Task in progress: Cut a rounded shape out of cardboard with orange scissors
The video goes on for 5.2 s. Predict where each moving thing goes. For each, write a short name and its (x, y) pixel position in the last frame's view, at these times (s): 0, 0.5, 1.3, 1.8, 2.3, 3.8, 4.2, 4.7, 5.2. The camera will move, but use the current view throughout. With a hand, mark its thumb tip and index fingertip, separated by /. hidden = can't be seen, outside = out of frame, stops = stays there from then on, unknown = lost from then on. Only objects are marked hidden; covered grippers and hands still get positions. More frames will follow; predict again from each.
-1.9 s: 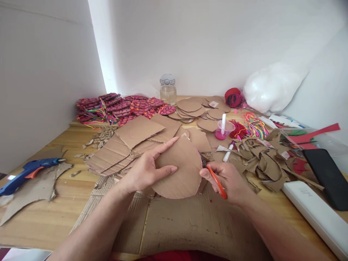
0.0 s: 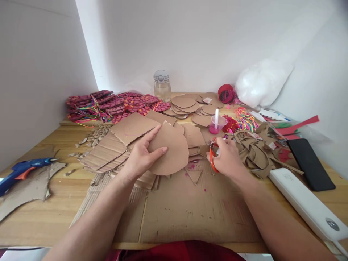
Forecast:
rounded cardboard piece: (168, 150) (164, 144) (157, 137) (160, 139) (160, 140) (157, 138) (176, 158) (177, 151) (173, 148)
orange-handled scissors: (213, 154) (226, 151) (199, 180) (241, 158) (198, 163) (262, 149) (211, 156) (209, 152) (204, 156)
triangular cardboard scrap: (194, 175) (194, 175) (192, 179) (231, 161) hidden hidden hidden hidden hidden
cardboard offcut strip: (205, 151) (215, 148) hidden hidden hidden hidden hidden hidden hidden
left hand: (169, 147)/(160, 125) (163, 141)/(153, 122) (155, 137)/(144, 120) (159, 139)/(148, 121) (158, 139)/(148, 121) (158, 137)/(146, 120) (174, 159)/(172, 130) (176, 151)/(172, 139) (170, 148)/(164, 136)
right hand: (210, 153)/(212, 146) (223, 148)/(224, 148) (191, 185)/(202, 185) (234, 153)/(237, 155) (198, 164)/(200, 166) (254, 147)/(259, 154) (193, 154)/(197, 158) (193, 148)/(198, 156) (192, 156)/(197, 158)

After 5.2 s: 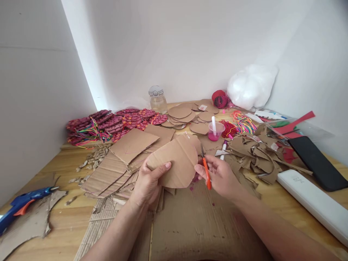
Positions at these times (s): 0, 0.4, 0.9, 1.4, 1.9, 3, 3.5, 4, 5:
rounded cardboard piece: (173, 162) (174, 164) (174, 162) (173, 160) (178, 164) (186, 154) (182, 158) (169, 160) (173, 165)
orange-handled scissors: (206, 167) (212, 160) (211, 161) (203, 171) (209, 163) (217, 158) (212, 163) (210, 166) (206, 172)
left hand: (170, 164)/(163, 150) (171, 164)/(164, 152) (171, 162)/(163, 151) (168, 159)/(162, 150) (173, 165)/(167, 154) (150, 152)/(161, 159) (171, 164)/(170, 152) (166, 159)/(162, 151) (171, 162)/(164, 153)
right hand: (193, 169)/(199, 170) (200, 160)/(201, 164) (202, 163)/(198, 165) (192, 178)/(195, 178) (198, 163)/(198, 163) (203, 157)/(206, 158) (197, 162)/(201, 163) unknown

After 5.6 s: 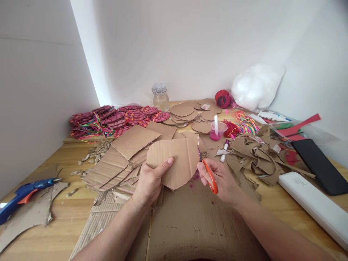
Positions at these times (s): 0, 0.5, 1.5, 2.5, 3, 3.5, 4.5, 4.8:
right hand: (197, 163)/(205, 180) (199, 163)/(209, 180) (199, 167)/(210, 182) (198, 166)/(209, 183) (198, 168)/(209, 184) (197, 169)/(209, 184) (196, 171)/(209, 187) (196, 169)/(206, 186)

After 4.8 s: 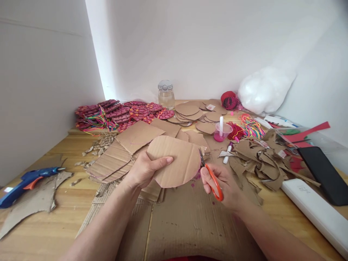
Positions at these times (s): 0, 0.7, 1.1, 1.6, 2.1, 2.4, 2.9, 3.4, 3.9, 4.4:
rounded cardboard piece: (175, 160) (176, 161) (174, 160) (173, 160) (171, 160) (171, 162) (172, 162) (169, 162) stops
left hand: (174, 158)/(170, 149) (176, 159)/(171, 150) (173, 159)/(170, 149) (172, 159)/(169, 148) (170, 159)/(168, 147) (171, 161)/(168, 149) (171, 161)/(169, 148) (167, 161)/(166, 149) stops
right hand: (200, 169)/(209, 186) (201, 167)/(212, 185) (203, 169)/(213, 186) (200, 170)/(213, 186) (199, 171)/(212, 188) (198, 173)/(211, 188) (200, 173)/(212, 189) (196, 174)/(210, 190) (197, 174)/(210, 190) (196, 177)/(210, 190)

